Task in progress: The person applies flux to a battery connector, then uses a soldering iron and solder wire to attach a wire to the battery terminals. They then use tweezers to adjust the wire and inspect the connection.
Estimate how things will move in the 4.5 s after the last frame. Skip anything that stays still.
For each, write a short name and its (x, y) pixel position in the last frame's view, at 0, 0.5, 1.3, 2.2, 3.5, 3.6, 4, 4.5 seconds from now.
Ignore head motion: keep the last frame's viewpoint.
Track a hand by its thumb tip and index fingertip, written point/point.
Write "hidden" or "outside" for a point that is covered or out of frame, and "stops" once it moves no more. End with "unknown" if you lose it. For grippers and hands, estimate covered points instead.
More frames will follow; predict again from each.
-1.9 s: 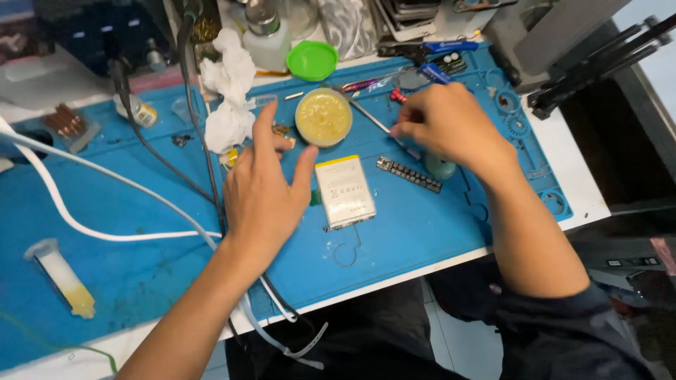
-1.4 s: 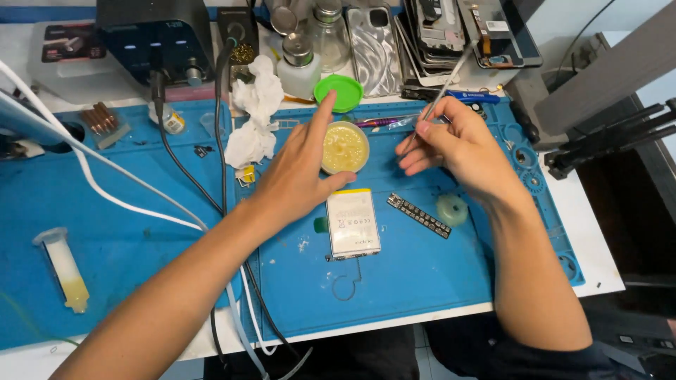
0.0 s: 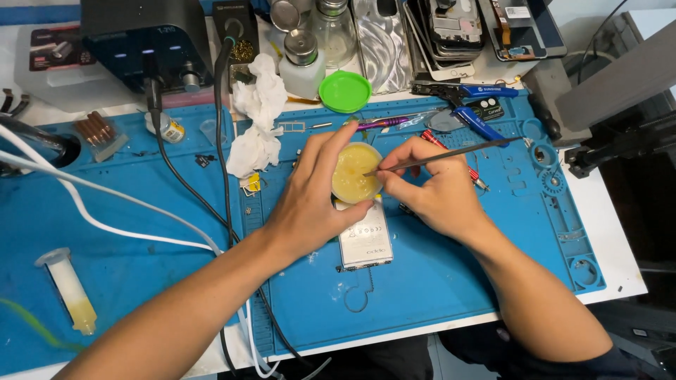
thin metal spatula tool: (444, 156) (434, 154) (434, 167) (429, 157) (436, 324) (412, 328) (403, 339) (397, 341)
left hand: (363, 200)/(354, 119) (361, 200)/(362, 127) (360, 201)/(359, 129) (359, 200)/(357, 129) (363, 229)/(350, 225) (364, 242)/(354, 231) (359, 251)/(354, 237) (359, 252)/(352, 240)
right hand: (374, 175)/(379, 169) (371, 172)/(376, 169) (365, 174)/(376, 170) (364, 173)/(376, 167) (376, 291)/(383, 281) (371, 291)/(372, 288) stops

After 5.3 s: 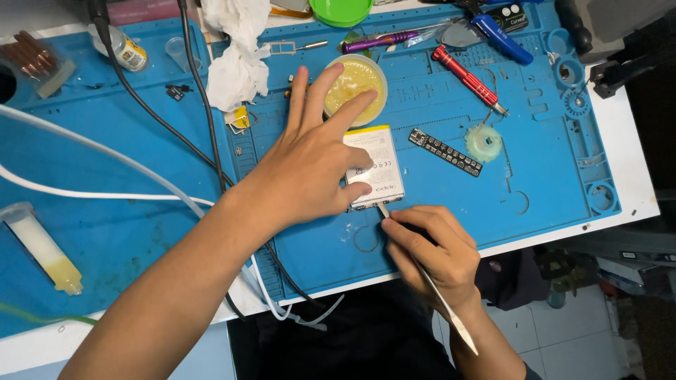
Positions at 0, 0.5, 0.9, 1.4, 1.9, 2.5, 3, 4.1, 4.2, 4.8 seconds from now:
thin metal spatula tool: (429, 279) (426, 277) (430, 279) (501, 243) (513, 127) (490, 119) (493, 128) stops
black soldering iron: hidden hidden hidden hidden outside outside (411, 223) (483, 209) (486, 225) (474, 249)
left hand: (368, 190)/(356, 181) (369, 190)/(357, 179) (370, 190)/(349, 181) (359, 133)/(358, 138) outside outside/(154, 9) (431, 356)/(385, 315) outside unknown
right hand: (389, 231)/(387, 224) (389, 230)/(384, 221) (390, 229)/(386, 226) (431, 214)/(438, 208) (498, 170)/(507, 146) (508, 152)/(517, 143) (378, 239)/(428, 214) (482, 219)/(501, 213) (487, 236)/(490, 215) (441, 240)/(449, 237)

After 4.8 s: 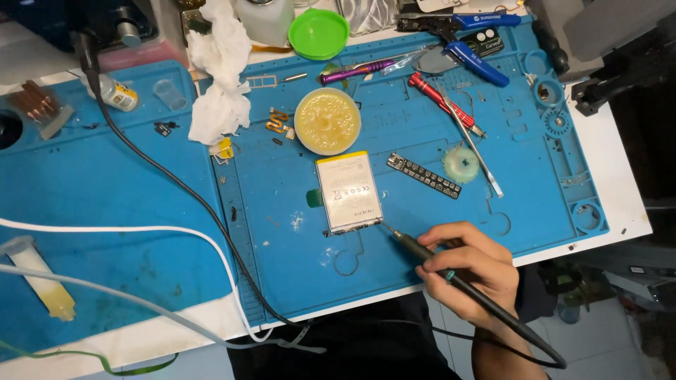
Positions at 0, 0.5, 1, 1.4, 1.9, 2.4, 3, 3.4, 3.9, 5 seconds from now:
black soldering iron: (452, 277) (434, 303) (433, 296) (427, 296) stops
blue solder wire spool: hidden (283, 224) (301, 176) stops
right hand: (420, 268)/(426, 265) (394, 290)/(403, 287) (395, 281)/(403, 275) (390, 280)/(397, 277) (389, 281)/(398, 277) (387, 281)/(398, 275) (387, 281)/(395, 276) (388, 279)/(396, 277) (389, 277)/(402, 271) (387, 278)/(401, 272)

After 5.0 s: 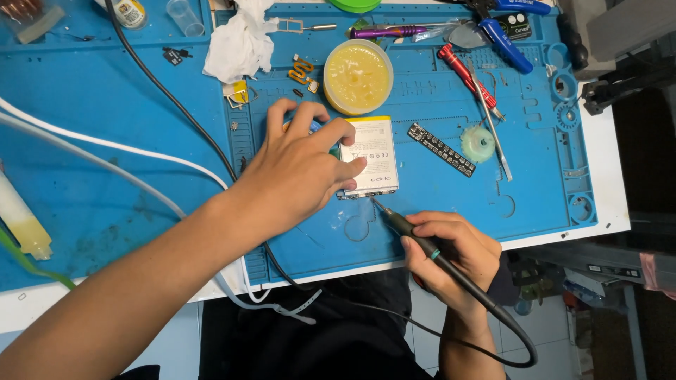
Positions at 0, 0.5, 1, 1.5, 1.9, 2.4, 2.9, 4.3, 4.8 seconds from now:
black soldering iron: (438, 258) (440, 256) (439, 260) (433, 263) (380, 278) (373, 281) (374, 278) (367, 277) (367, 278)
right hand: (402, 239)/(417, 234) (404, 236)/(418, 233) (404, 241)/(416, 236) (398, 242)/(406, 238) (366, 251)/(364, 252) (365, 251)/(360, 257) (366, 250)/(364, 251) (359, 249)/(356, 252) (356, 251)/(352, 254)

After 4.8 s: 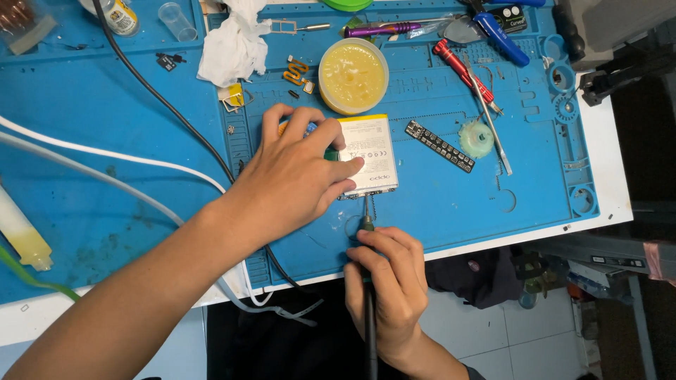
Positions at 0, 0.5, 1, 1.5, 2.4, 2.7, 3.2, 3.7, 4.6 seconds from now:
black soldering iron: (369, 278) (372, 278) (375, 278) (417, 267) (429, 262) stops
right hand: (357, 251)/(353, 254) (362, 249)/(359, 252) (363, 250)/(360, 253) (388, 242)/(393, 238) (397, 239)/(404, 236) stops

